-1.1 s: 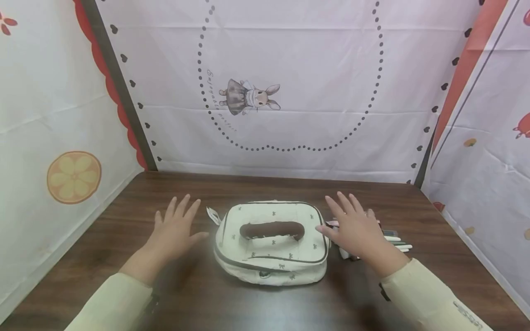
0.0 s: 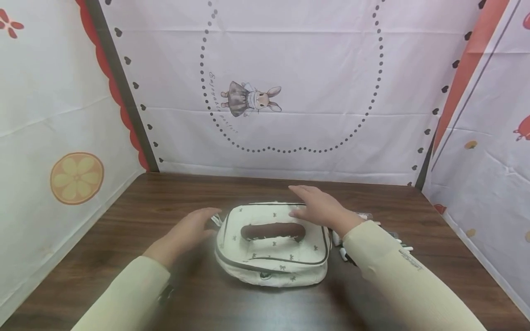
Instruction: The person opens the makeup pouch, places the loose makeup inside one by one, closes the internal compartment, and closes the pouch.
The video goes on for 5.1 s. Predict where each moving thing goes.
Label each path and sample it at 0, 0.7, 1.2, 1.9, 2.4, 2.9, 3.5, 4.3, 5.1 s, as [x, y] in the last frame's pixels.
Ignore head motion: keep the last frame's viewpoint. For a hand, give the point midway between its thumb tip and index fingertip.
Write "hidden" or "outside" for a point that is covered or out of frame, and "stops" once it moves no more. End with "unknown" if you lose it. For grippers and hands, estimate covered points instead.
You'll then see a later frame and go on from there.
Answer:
white makeup pouch with brown handle: [272, 245] [272, 245] [271, 245] [272, 245] [273, 245] [277, 251] [281, 250] [279, 255] [276, 246]
left hand: [214, 221] [224, 224] [227, 227] [224, 228] [224, 225] [220, 225] [219, 223] [221, 215] [221, 212]
right hand: [286, 200] [273, 200] [268, 204] [267, 209] [268, 211] [281, 215] [291, 213] [294, 223] [298, 216]

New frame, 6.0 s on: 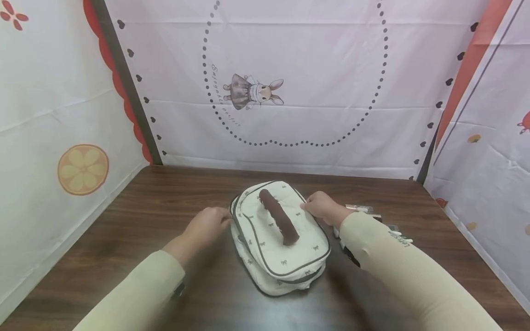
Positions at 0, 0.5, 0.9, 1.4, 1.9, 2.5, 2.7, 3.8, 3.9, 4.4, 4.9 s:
white makeup pouch with brown handle: [279, 237] [274, 241] [271, 239] [272, 232] [272, 229] [273, 222] [274, 220] [274, 218] [274, 218] [276, 214] [275, 211]
left hand: [228, 220] [227, 211] [226, 207] [228, 211] [230, 223] [235, 235] [238, 242] [226, 228] [227, 229] [234, 241] [244, 246]
right hand: [302, 210] [297, 220] [295, 224] [297, 219] [299, 217] [305, 212] [305, 212] [295, 220] [296, 219] [296, 214] [292, 212]

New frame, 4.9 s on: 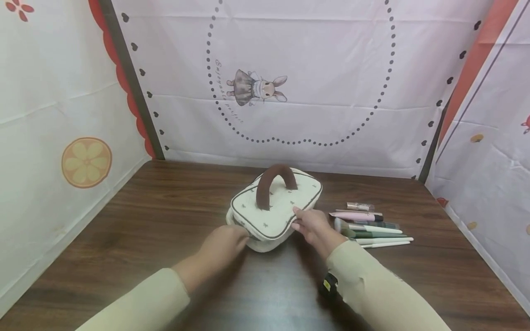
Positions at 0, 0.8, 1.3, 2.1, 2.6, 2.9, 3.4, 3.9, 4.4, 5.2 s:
white makeup pouch with brown handle: [274, 209] [277, 206] [279, 205] [282, 201] [282, 201] [281, 202] [282, 204] [281, 204] stops
left hand: [242, 242] [235, 229] [239, 231] [245, 225] [243, 224] [237, 221] [242, 229] [250, 232] [255, 230] [259, 234]
right hand: [292, 210] [289, 208] [290, 205] [293, 199] [291, 200] [286, 203] [287, 213] [286, 210] [281, 209] [276, 211]

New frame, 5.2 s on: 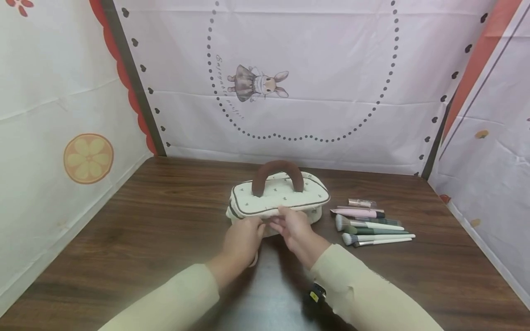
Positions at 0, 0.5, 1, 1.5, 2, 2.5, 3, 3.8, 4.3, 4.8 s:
white makeup pouch with brown handle: [278, 202] [277, 202] [278, 203] [278, 204] [277, 204] [271, 211] [269, 217] stops
left hand: [259, 230] [245, 234] [235, 219] [237, 221] [242, 226] [258, 242] [279, 253] [266, 227] [239, 198] [241, 189]
right hand: [277, 208] [277, 220] [273, 230] [277, 222] [282, 218] [289, 218] [294, 219] [306, 213] [307, 214] [302, 217]

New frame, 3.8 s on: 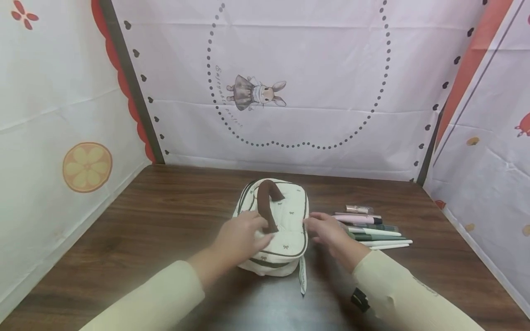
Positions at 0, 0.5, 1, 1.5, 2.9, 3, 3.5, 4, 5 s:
white makeup pouch with brown handle: [271, 226] [269, 227] [270, 226] [270, 228] [278, 235] stops
left hand: [266, 233] [239, 204] [240, 195] [239, 198] [234, 217] [234, 218] [229, 213] [223, 195] [236, 193]
right hand: [305, 219] [306, 220] [301, 223] [300, 221] [301, 212] [301, 212] [304, 209] [326, 226] [318, 248]

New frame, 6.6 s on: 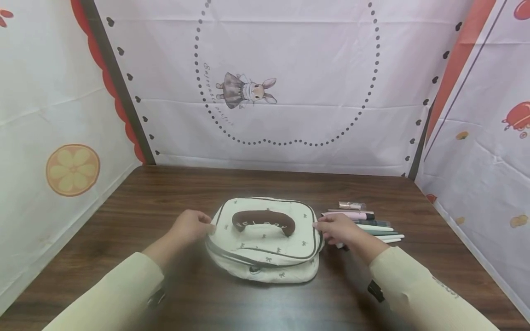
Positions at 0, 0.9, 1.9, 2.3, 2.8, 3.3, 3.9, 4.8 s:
left hand: [207, 227] [206, 232] [201, 229] [204, 232] [211, 231] [207, 237] [207, 234] [203, 208]
right hand: [313, 224] [312, 227] [315, 231] [314, 232] [311, 235] [311, 237] [312, 227] [314, 205]

